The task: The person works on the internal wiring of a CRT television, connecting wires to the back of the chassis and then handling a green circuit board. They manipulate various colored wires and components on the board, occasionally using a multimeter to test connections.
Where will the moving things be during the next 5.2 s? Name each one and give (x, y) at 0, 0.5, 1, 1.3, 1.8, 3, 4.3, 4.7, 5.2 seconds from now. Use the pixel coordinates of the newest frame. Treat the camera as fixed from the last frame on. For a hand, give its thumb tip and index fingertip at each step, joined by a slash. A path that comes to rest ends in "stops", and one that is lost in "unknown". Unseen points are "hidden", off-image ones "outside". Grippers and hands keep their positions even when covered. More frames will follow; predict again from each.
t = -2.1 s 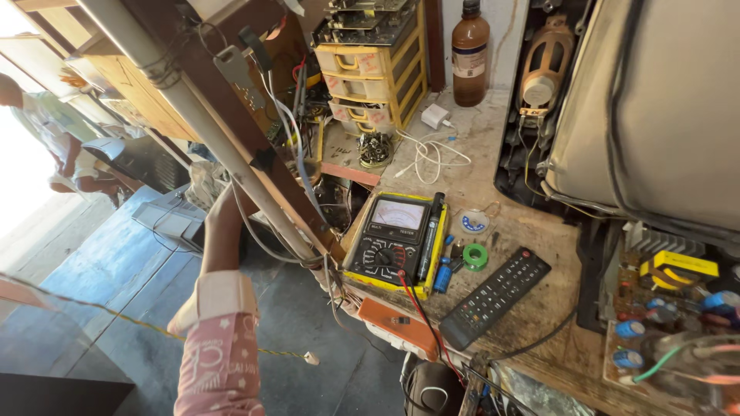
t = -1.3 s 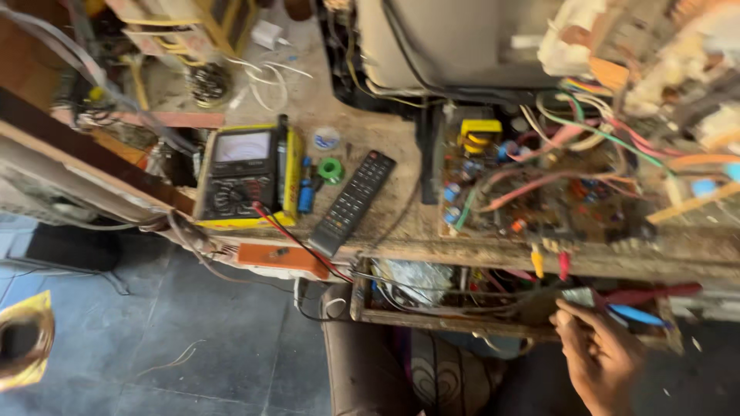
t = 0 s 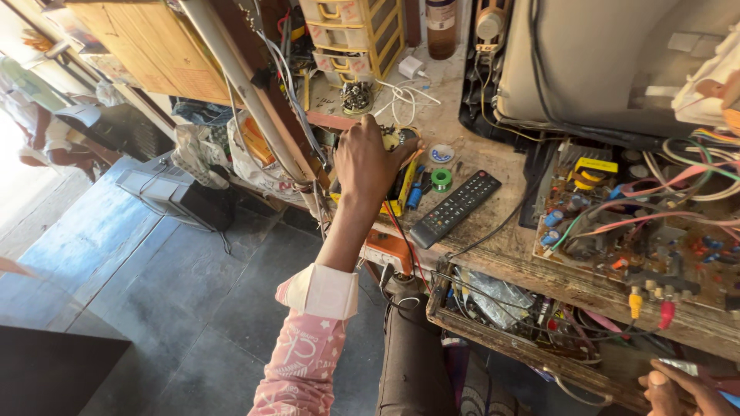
loose oval speaker: (397, 142) (388, 155) stops
white speaker lead wire: (350, 227) (350, 227) (355, 226) (412, 201) (451, 164) (448, 76) (444, 67) stops
left hand: (417, 140)/(371, 130) (368, 249)/(356, 227) (380, 246)/(383, 246) (377, 216)/(380, 215) (419, 205)/(418, 228) (465, 66)/(470, 63) stops
right hand: (638, 372)/(638, 350) (609, 384)/(598, 349) (446, 331)/(439, 309) (458, 231)/(437, 220) (478, 119)/(473, 114) (479, 77)/(490, 59) (482, 80)/(494, 59) stops

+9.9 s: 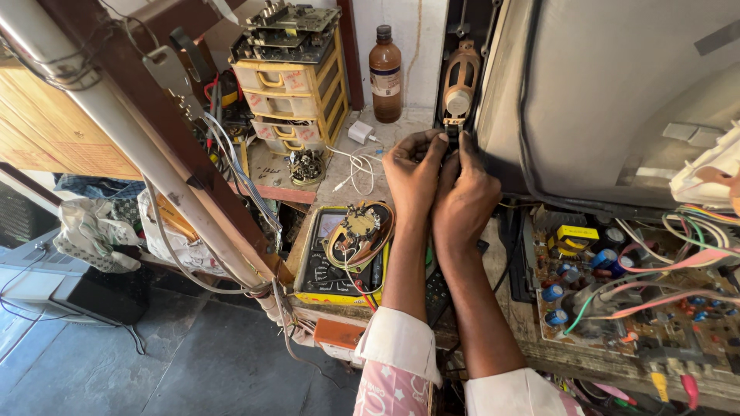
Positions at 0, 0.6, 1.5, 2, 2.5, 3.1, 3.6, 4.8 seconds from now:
white speaker lead wire: (443, 162) (352, 255) (362, 255) (441, 172) (446, 182) (441, 165) (419, 267) (470, 218)
open CRT television: (615, 110) (615, 110) (615, 110) (615, 110) (615, 110) (615, 110) (674, 115) outside
left hand: (442, 138)/(440, 133) (441, 135)/(439, 141) (441, 134)/(440, 138) (434, 129)/(437, 124) (452, 138)/(438, 119) (433, 122)/(424, 103) (419, 120)/(418, 111) (423, 109)/(421, 108)
right hand: (456, 152)/(465, 131) (448, 152)/(459, 132) (454, 156)/(454, 137) (455, 151)/(456, 148) (462, 152)/(463, 147) (458, 161)/(458, 155) (456, 253)/(457, 234) outside

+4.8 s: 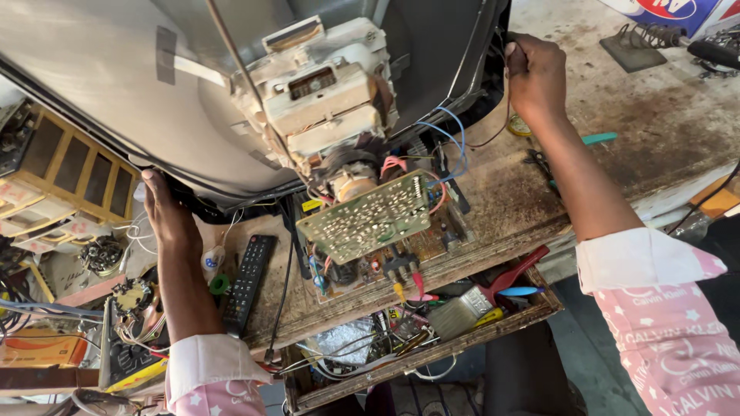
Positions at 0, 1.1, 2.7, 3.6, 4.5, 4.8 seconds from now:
white speaker lead wire: (229, 231) (229, 231) (243, 239) (221, 255) (217, 237) (216, 238)
open CRT television: (301, 87) (274, 134) (259, 117) stops
left hand: (141, 172)/(164, 163) (155, 207)/(156, 198) (242, 247)/(240, 241) (195, 246)/(210, 242) (198, 208)/(205, 207) (196, 210)/(200, 208)
right hand: (511, 45)/(509, 55) (485, 119)/(483, 112) unknown

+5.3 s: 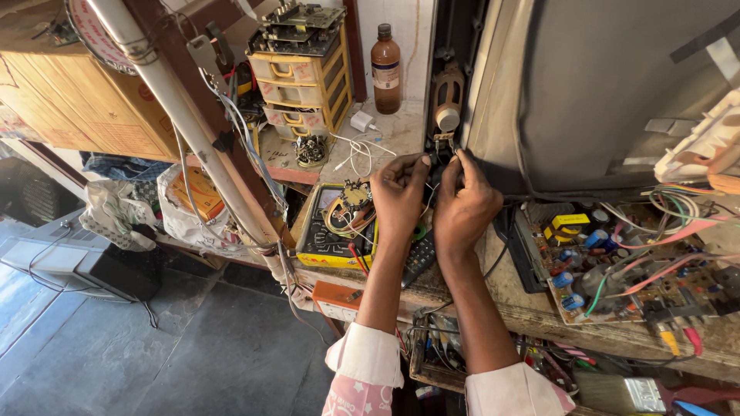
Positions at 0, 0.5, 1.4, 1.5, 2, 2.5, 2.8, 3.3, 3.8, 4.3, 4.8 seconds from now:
white speaker lead wire: (430, 200) (429, 198) (434, 186) (436, 185) (355, 230) (353, 230) (430, 188) stops

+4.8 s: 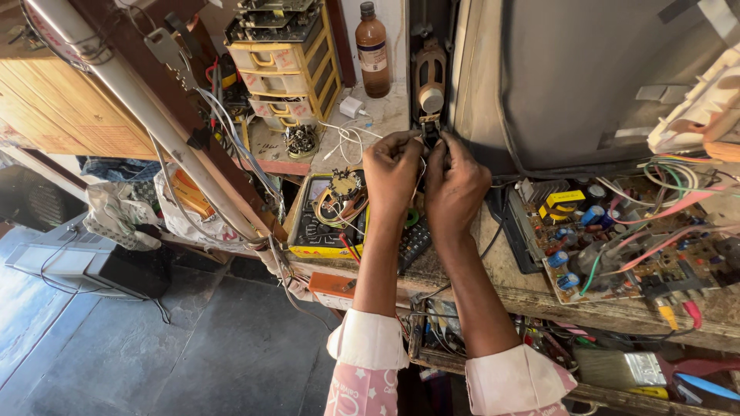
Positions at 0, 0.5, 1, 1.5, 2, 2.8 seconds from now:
white speaker lead wire: (420, 173) (421, 176) (421, 176) (422, 179) (422, 182) (391, 211)
left hand: (416, 139)/(421, 133) (420, 139)/(424, 135) (424, 137)/(425, 135) (425, 138)/(428, 136) (422, 138)/(422, 136) (338, 185)/(334, 172)
right hand: (440, 143)/(443, 130) (443, 144)/(446, 131) (443, 144)/(447, 129) (442, 142)/(444, 128) (436, 141)/(438, 132) (421, 177)/(422, 167)

